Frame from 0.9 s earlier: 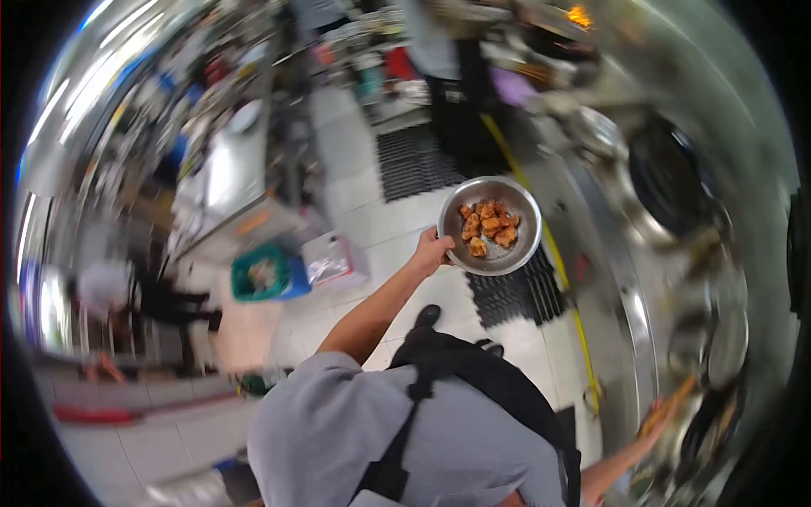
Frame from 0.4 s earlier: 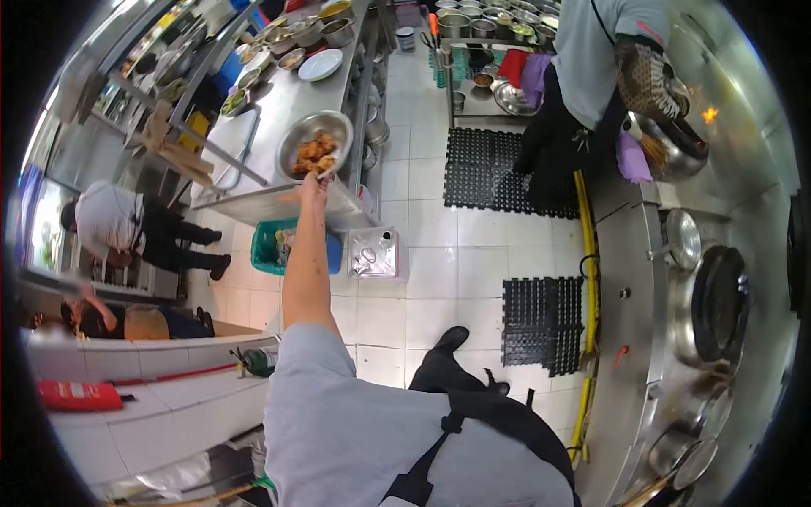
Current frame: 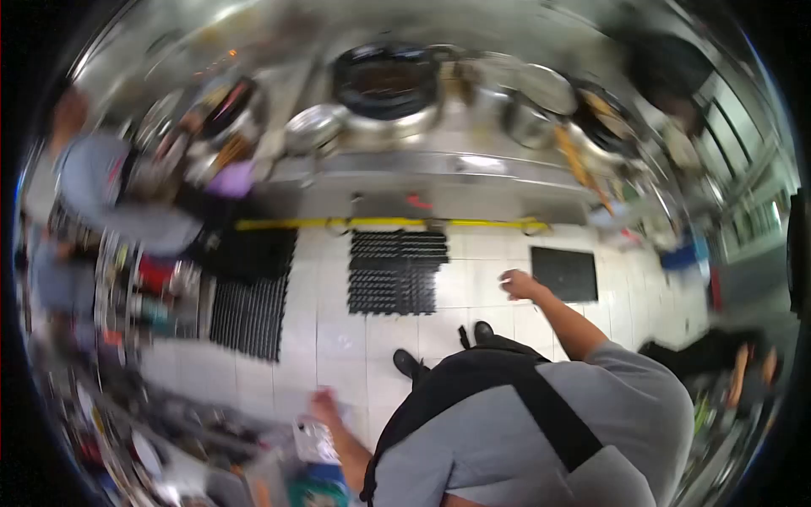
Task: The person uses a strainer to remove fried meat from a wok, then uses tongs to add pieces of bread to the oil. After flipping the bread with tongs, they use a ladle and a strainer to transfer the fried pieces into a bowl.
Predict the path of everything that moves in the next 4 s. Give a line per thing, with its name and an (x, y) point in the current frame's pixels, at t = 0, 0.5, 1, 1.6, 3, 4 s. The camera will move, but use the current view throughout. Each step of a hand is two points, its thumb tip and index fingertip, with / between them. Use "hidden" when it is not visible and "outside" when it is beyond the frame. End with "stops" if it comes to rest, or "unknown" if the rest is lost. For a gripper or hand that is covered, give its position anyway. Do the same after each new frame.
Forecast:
large mesh strainer with wooden handle: (549, 98) (549, 98) (549, 98) (550, 67) (584, 105) (584, 105)
left hand: (312, 397)/(318, 391) (431, 324)/(430, 318) (528, 286)/(525, 285) (570, 105)/(566, 97) (594, 273)/(590, 273) (587, 285)/(586, 289)
right hand: (504, 286)/(502, 282) (582, 370)/(581, 371) (606, 348)/(602, 348) (644, 311)/(643, 312) (654, 154)/(651, 151) (664, 163)/(658, 154)

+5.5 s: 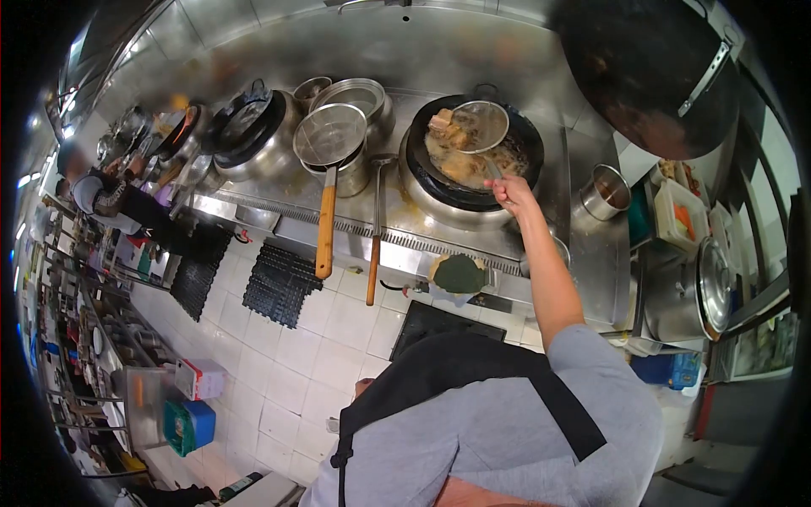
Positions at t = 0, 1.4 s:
wire skimmer with metal handle: (480, 131) (472, 168)
left hand: (374, 379)/(376, 381) (434, 327)/(436, 329)
right hand: (496, 181)/(493, 179) (530, 210)/(529, 213)

